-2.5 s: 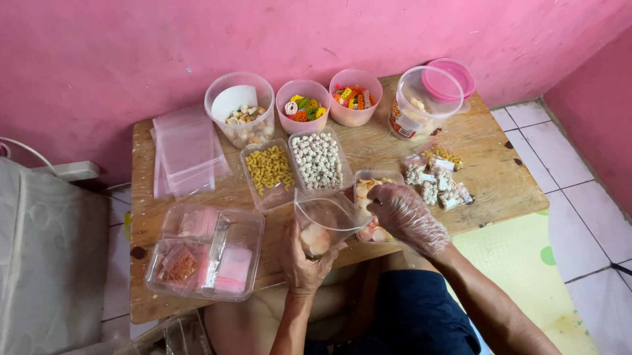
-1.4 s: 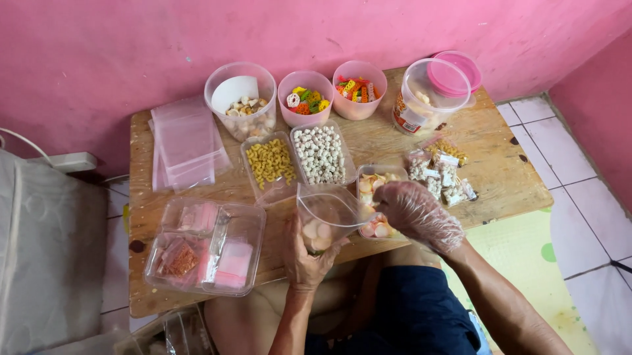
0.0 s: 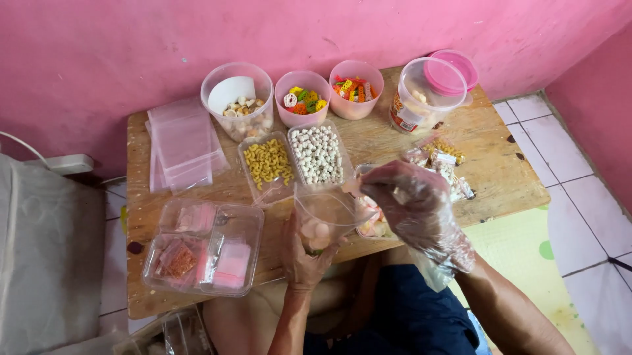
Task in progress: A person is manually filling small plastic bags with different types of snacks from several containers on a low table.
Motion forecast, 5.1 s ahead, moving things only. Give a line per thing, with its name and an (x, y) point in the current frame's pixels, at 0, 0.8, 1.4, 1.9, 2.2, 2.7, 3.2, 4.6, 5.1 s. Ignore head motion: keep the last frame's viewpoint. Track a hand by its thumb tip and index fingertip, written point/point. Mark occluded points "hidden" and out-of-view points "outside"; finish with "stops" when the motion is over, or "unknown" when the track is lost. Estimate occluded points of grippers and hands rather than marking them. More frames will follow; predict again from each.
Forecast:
clear zip pouch of snacks: (324, 217) (323, 217) (323, 219) (323, 216) (323, 218) (322, 224) (307, 229) (309, 224) hidden
left hand: (345, 241)/(300, 208) (347, 239)/(297, 211) (347, 239)/(298, 210) (348, 240)/(298, 211) (347, 241)/(301, 209) (348, 263)/(295, 211) (330, 243)/(306, 218) (343, 244)/(314, 217) (342, 252)/(299, 208)
right hand: (362, 180)/(360, 174) (373, 185)/(372, 180) (365, 180)/(365, 174) (373, 189)/(374, 183) (348, 187)/(349, 185) (345, 227)/(350, 198) (367, 218)/(368, 196) (330, 230)/(322, 222) (333, 254)/(319, 231)

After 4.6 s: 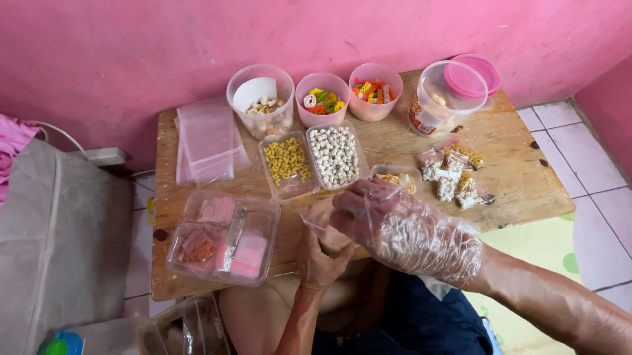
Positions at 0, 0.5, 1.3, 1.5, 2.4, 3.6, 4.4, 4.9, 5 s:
clear zip pouch of snacks: (322, 223) hidden hidden hidden hidden (340, 224) (341, 225) (336, 219) (335, 220)
small packet of yellow snacks: hidden hidden hidden hidden (448, 153) (469, 155) (469, 151) (346, 201) (339, 206)
left hand: (355, 243)/(327, 216) (354, 252)/(312, 207) (350, 250)/(312, 209) (352, 249)/(312, 206) (364, 230)/(307, 217) (373, 248)/(308, 215) (376, 247)/(310, 215) (375, 242)/(312, 211) (375, 243)/(312, 209)
right hand: (344, 226)/(336, 219) (345, 251)/(332, 228) (356, 253)/(359, 246) (344, 250)/(348, 246) (318, 237)/(307, 236) (480, 161)/(484, 153) (479, 160)/(472, 150) (364, 201)/(346, 211) (356, 214)/(343, 217)

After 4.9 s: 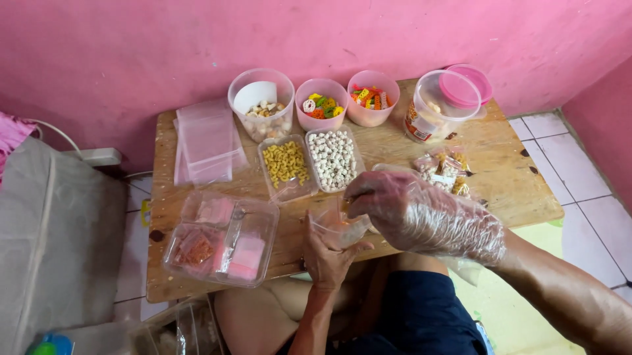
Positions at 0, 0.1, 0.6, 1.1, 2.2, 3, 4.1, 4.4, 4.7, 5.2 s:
clear tray of pink-edged crackers: (390, 188) (390, 188) (390, 188) (390, 188) (390, 188) (390, 188) (390, 188) (395, 201) (392, 178) (382, 161)
left hand: (373, 246)/(311, 215) (373, 247)/(311, 212) (370, 239)/(313, 211) (369, 240)/(313, 212) (355, 247)/(329, 222) (356, 246)/(334, 225) (355, 245)/(306, 219) (354, 242)/(316, 213) (355, 245)/(314, 210) (352, 249)/(313, 208)
right hand: (365, 203)/(347, 212) (357, 214)/(345, 217) (339, 233)/(357, 209) (328, 239)/(361, 223) (314, 260)/(365, 234) (315, 251)/(362, 231) (370, 222)/(376, 199) (390, 246)/(394, 228) (394, 205)/(392, 190) (373, 236)/(371, 207)

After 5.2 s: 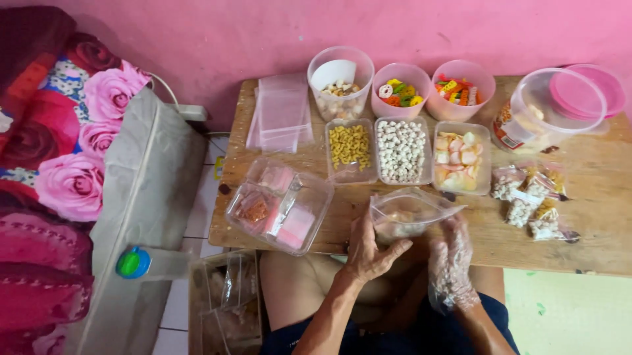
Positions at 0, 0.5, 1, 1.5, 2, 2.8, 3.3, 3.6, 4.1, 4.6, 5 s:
clear zip pouch of snacks: (410, 216) (410, 215) (407, 215) (410, 223) (410, 223) (410, 223) (410, 223) (410, 223) (410, 223) (410, 223) (426, 224)
small sachet of red seasoning: hidden hidden (251, 204) (310, 244) (409, 278) (415, 284) (416, 292) (422, 288) (429, 278) (448, 216) hidden
left hand: (410, 243)/(378, 193) (297, 211)/(274, 193) (246, 204)/(231, 194) (314, 244)/(309, 238) (402, 288)/(399, 283) (415, 296)/(413, 274) (400, 285)/(401, 266) (416, 297)/(410, 271) (426, 309)/(439, 285) (428, 228)/(438, 228) (432, 220)/(436, 221)
right hand: (435, 236)/(441, 206) (403, 242)/(416, 227) (401, 244)/(411, 230) (443, 256)/(450, 237) (407, 312)/(418, 278) (425, 292)/(425, 292) (429, 299)/(424, 294) (430, 300)/(438, 293) (432, 290)/(447, 291) (438, 255)/(474, 237) (402, 244)/(430, 226)

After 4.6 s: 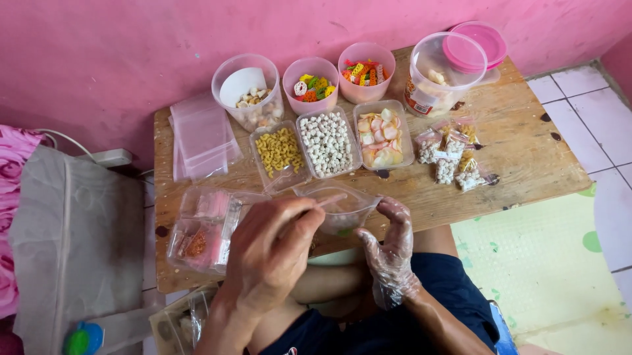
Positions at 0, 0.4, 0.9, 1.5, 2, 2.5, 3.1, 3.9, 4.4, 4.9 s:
left hand: (318, 217)/(321, 216) (330, 205)/(333, 205) (347, 233)/(343, 205) (347, 262)/(339, 221) (348, 268)/(326, 230) (351, 273)/(342, 222) (357, 272)/(335, 241) (353, 265)/(342, 233) (255, 187)/(256, 149) (199, 214)/(193, 202)
right hand: (356, 233)/(380, 206) (332, 231)/(353, 205) (329, 226)/(349, 212) (327, 226)/(348, 214) (326, 227)/(347, 216) (338, 229)/(344, 211) (328, 227)/(343, 208) (330, 227)/(341, 213) (344, 226)/(346, 212) (343, 223)/(345, 211)

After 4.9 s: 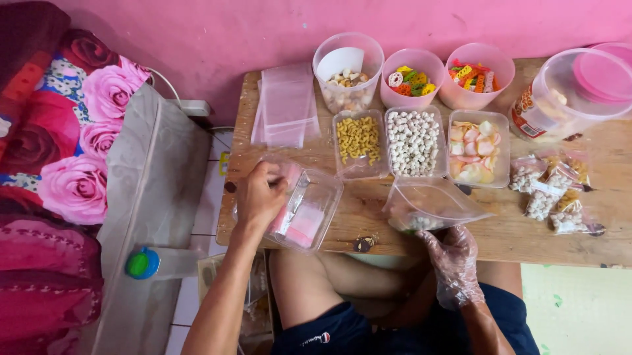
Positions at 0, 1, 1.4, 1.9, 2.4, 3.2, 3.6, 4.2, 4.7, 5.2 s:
clear zip pouch of snacks: (428, 208) (429, 212) (429, 212) (429, 212) (429, 212) (429, 212) (429, 212) (429, 212) (429, 212) (444, 220)
small sachet of white powder: (287, 177) (387, 282) (440, 299) (464, 276) (462, 280) (453, 276) (446, 265) outside (439, 224) (476, 198)
left hand: (282, 185)/(279, 172) (372, 282)/(378, 255) (417, 298)/(423, 283) (424, 280)/(426, 267) (471, 295)/(466, 268) (433, 265)/(442, 254) (437, 271)/(428, 246) (459, 352)/(468, 340) (416, 223)/(425, 217) (460, 207)/(470, 209)
right hand: (421, 234)/(425, 222) (402, 295)/(409, 271) (451, 287)/(450, 287) (466, 278)/(464, 271) (470, 284)/(474, 284) (467, 279)/(457, 279) (463, 280)/(465, 258) (451, 339)/(452, 323) (466, 251)/(513, 226) (429, 240)/(443, 225)

